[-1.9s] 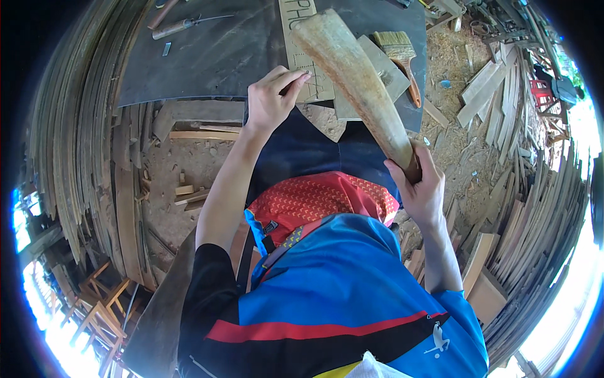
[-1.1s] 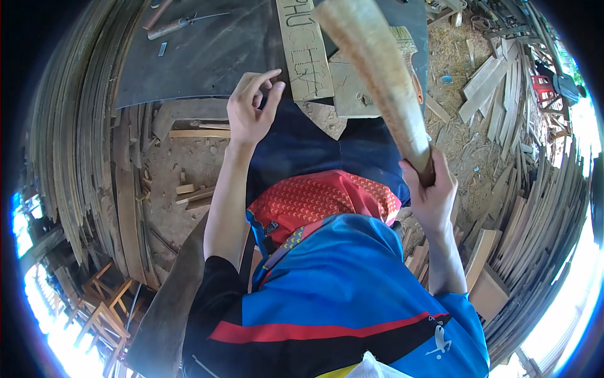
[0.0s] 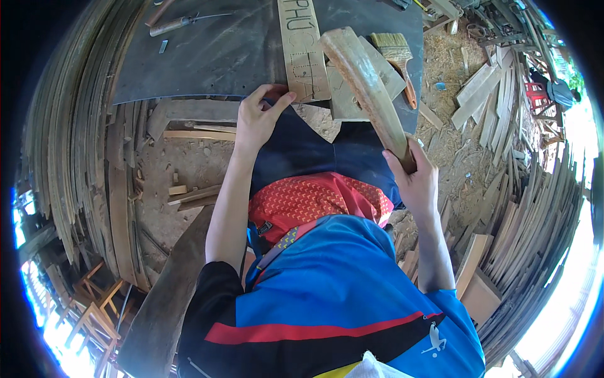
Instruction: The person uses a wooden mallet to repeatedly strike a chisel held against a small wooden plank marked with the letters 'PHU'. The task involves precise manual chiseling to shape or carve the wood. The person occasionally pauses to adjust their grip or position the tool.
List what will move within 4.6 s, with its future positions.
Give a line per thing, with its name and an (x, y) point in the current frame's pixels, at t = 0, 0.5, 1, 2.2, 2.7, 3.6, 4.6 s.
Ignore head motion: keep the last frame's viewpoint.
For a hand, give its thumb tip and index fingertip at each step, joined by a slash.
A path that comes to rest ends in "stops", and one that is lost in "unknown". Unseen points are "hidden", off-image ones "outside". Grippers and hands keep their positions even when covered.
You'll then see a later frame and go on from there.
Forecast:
wooden club mallet: (372, 96) (356, 109) (375, 106) (375, 106) (374, 103) (372, 89) (371, 100)
tiny metal chisel blade: hidden hidden (294, 79) (303, 71) (306, 73) (309, 74) hidden
left hand: (291, 95)/(284, 91) (292, 96)/(284, 91) (286, 81)/(285, 73) (296, 70)/(296, 65) (301, 72)/(299, 66) (306, 77)/(303, 71) (303, 80)/(300, 65)
right hand: (386, 155)/(399, 141) (383, 161)/(396, 141) (390, 163)/(402, 148) (390, 165)/(404, 147) (390, 166)/(405, 147) (387, 161)/(403, 138) (388, 173)/(405, 150)

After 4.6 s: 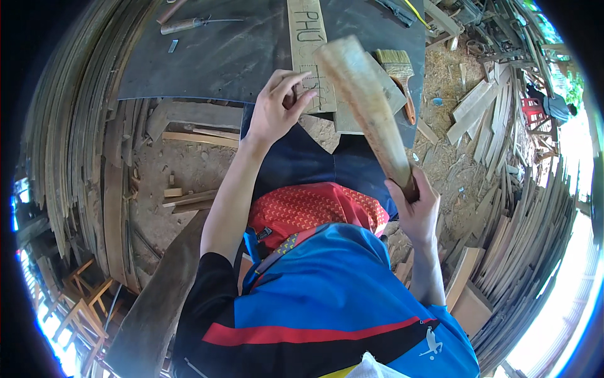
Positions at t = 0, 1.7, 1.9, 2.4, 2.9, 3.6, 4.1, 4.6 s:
wooden club mallet: (373, 113) (366, 126) (365, 127) (367, 113) (334, 116) (379, 89) (364, 112) (385, 102)
wooden plank marked PHU: (308, 41) (308, 41) (308, 41) (308, 41) (308, 41) (308, 41) (310, 27) (311, 27)
left hand: (309, 90)/(307, 75) (311, 90)/(309, 80) (308, 80)/(307, 75) (313, 95)/(293, 58) (276, 129)/(262, 106) (314, 115)/(300, 75) (312, 91)/(300, 80) (314, 89)/(302, 74)
right hand: (386, 184)/(403, 162) (373, 180)/(383, 169) (370, 181)/(381, 171) (373, 162)/(385, 161) (364, 163)/(380, 150) (387, 146)/(391, 147) (373, 145)/(386, 153) (385, 133)/(391, 142)

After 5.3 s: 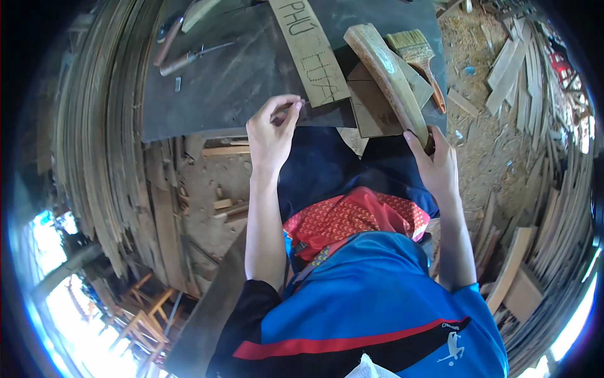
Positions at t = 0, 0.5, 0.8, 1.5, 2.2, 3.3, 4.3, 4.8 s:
wooden club mallet: (393, 85) (383, 82) (389, 100) (389, 100) (389, 100) (389, 100) (390, 74) (383, 74)
left hand: (296, 104)/(294, 99) (276, 110)/(278, 94) (278, 111)/(274, 95) (266, 112)/(255, 99) (235, 107)/(226, 101) (230, 111)/(225, 105) (310, 66)/(292, 55) (314, 72)/(302, 57)
right hand: (407, 134)/(420, 134) (393, 128)/(416, 130) (432, 146)/(439, 141) (443, 114)/(436, 118) (377, 116)/(381, 121) (382, 120)/(386, 122) (406, 97)/(419, 76) (392, 100)/(404, 75)

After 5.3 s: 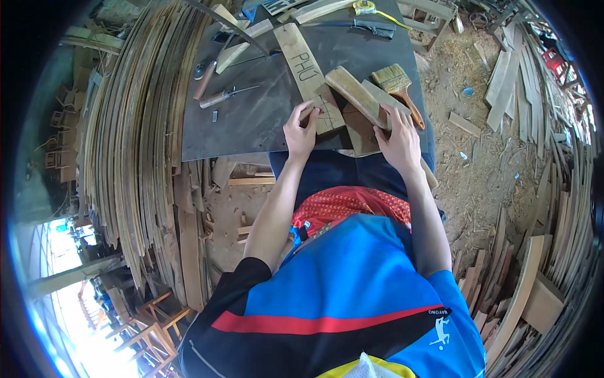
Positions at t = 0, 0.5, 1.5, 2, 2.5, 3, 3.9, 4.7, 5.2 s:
wooden club mallet: (376, 115) (376, 117) (377, 116) (375, 115) (375, 117) (376, 118) (376, 117) (383, 110) (403, 137)
left hand: (316, 111)/(311, 102) (318, 111)/(315, 98) (320, 108)/(313, 93) (321, 110)/(317, 99) (320, 110)/(321, 104) (321, 108)/(321, 103) (322, 109)/(323, 104) (330, 113)/(330, 107) (318, 109)/(317, 106)
right hand: (379, 127)/(385, 104) (378, 128)/(384, 105) (378, 126)/(385, 105) (374, 126)/(387, 107) (372, 127)/(387, 116) (374, 126)/(388, 114) (374, 128)/(389, 116) (380, 124)/(397, 111) (403, 144)/(399, 141)

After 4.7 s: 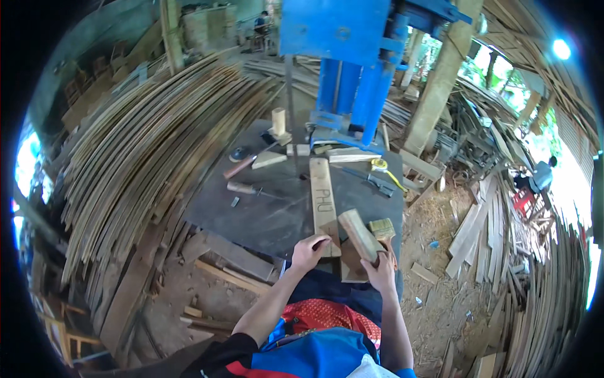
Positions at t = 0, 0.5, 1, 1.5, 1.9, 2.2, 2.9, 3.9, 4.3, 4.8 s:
wooden club mallet: (368, 250) (382, 272) (380, 281) (375, 281) (368, 252) (363, 256) (362, 257) (366, 255) (363, 254) (371, 271)
right hand: (362, 261)/(377, 253) (380, 277)/(376, 275) (380, 285)/(374, 286) (372, 286)/(373, 281) (364, 273)/(374, 270) (361, 279)/(372, 269) (363, 283)/(375, 272) (365, 280)/(376, 272) (365, 278)/(375, 271) (372, 291)/(379, 287)

